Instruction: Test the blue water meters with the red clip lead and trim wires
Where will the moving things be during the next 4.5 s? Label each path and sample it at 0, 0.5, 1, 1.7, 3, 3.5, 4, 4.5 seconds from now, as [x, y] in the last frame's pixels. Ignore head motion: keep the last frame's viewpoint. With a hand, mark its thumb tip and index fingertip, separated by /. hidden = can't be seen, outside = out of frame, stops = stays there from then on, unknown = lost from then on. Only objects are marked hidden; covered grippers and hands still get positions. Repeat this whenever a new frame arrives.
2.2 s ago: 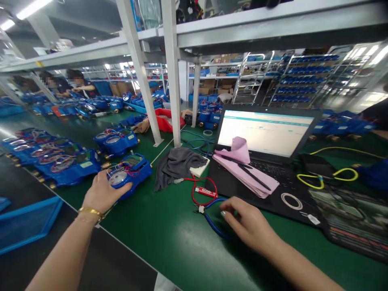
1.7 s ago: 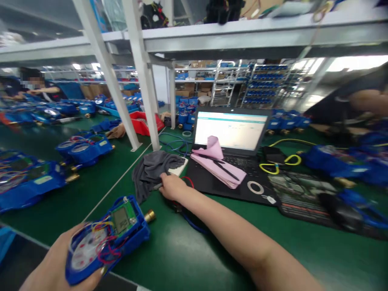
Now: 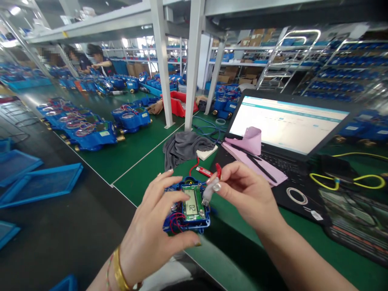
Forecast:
blue water meter: [187, 209] [187, 206] [186, 206] [189, 204] [185, 201] stops
blue-handled wire cutters: [211, 190] [211, 190] [211, 190] [211, 190] [244, 216] [220, 201] stops
left hand: [195, 231]/[188, 200] [179, 214]/[187, 221] [174, 208]/[185, 205] [174, 198]/[186, 189] [181, 191]/[184, 189] stops
right hand: [215, 185]/[225, 184] [215, 181]/[222, 181] [218, 201]/[217, 204] [228, 220]/[222, 217] [243, 230]/[233, 209] [224, 207]/[213, 190] [223, 207]/[214, 190] [231, 204]/[223, 198]

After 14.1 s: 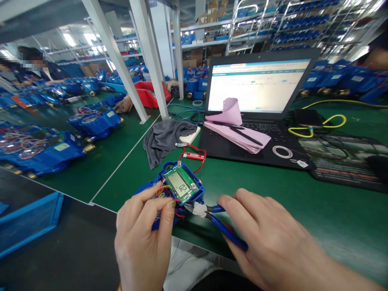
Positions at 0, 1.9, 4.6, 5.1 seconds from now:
blue water meter: [171, 191] [168, 202] [175, 187] [179, 192]
blue-handled wire cutters: [215, 216] [253, 218] hidden hidden
left hand: [167, 203]/[171, 205] [102, 254]/[100, 235] [165, 174]/[169, 175] [164, 192]/[174, 196]
right hand: [232, 222]/[221, 214] [248, 231]/[237, 218] unknown

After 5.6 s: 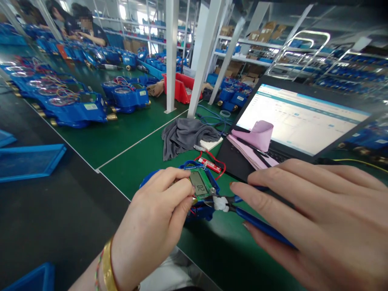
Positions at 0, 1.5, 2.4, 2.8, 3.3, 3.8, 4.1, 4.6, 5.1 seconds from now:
blue water meter: [191, 192] [193, 227] [209, 222] [212, 217] [214, 215] stops
blue-handled wire cutters: [240, 209] [247, 209] [250, 208] [249, 203] [248, 198] [253, 198] [251, 195] [248, 193] [246, 193]
left hand: [189, 192]/[195, 203] [186, 196]/[187, 168] [210, 223]/[221, 174] [217, 210]/[221, 174] [218, 205]/[222, 175] [219, 201]/[221, 176] [220, 200]/[222, 177] [221, 202]/[221, 177] [222, 203]/[221, 179]
right hand: [254, 216]/[237, 195] [250, 220]/[245, 202] [256, 207]/[240, 211] [250, 205]/[243, 208] [248, 201]/[249, 219] [251, 198]/[257, 219] [248, 192]/[261, 220] [248, 191]/[262, 216] [244, 191]/[256, 215]

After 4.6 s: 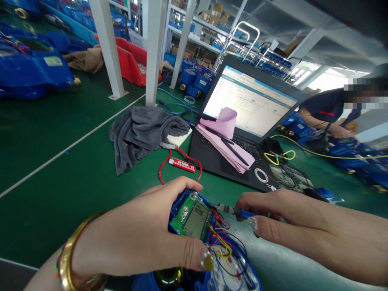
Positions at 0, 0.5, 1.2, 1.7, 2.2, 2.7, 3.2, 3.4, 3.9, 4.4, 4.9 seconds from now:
left hand: [219, 255]/[203, 192] [220, 257]/[203, 194] [217, 256]/[201, 196] [212, 256]/[202, 198] [207, 258]/[203, 200] [206, 257]/[203, 203] [203, 257]/[204, 201] [205, 264]/[205, 203] [215, 261]/[211, 202] [205, 262]/[209, 201] [200, 261]/[207, 202]
right hand: [246, 217]/[261, 240] [241, 218]/[254, 241] [239, 219]/[242, 233] [245, 220]/[236, 233] [240, 221]/[234, 226] [244, 222]/[243, 232] [241, 222]/[239, 235] [238, 218]/[239, 239] [249, 213]/[234, 230] [245, 227]/[228, 218] [253, 228]/[236, 219]

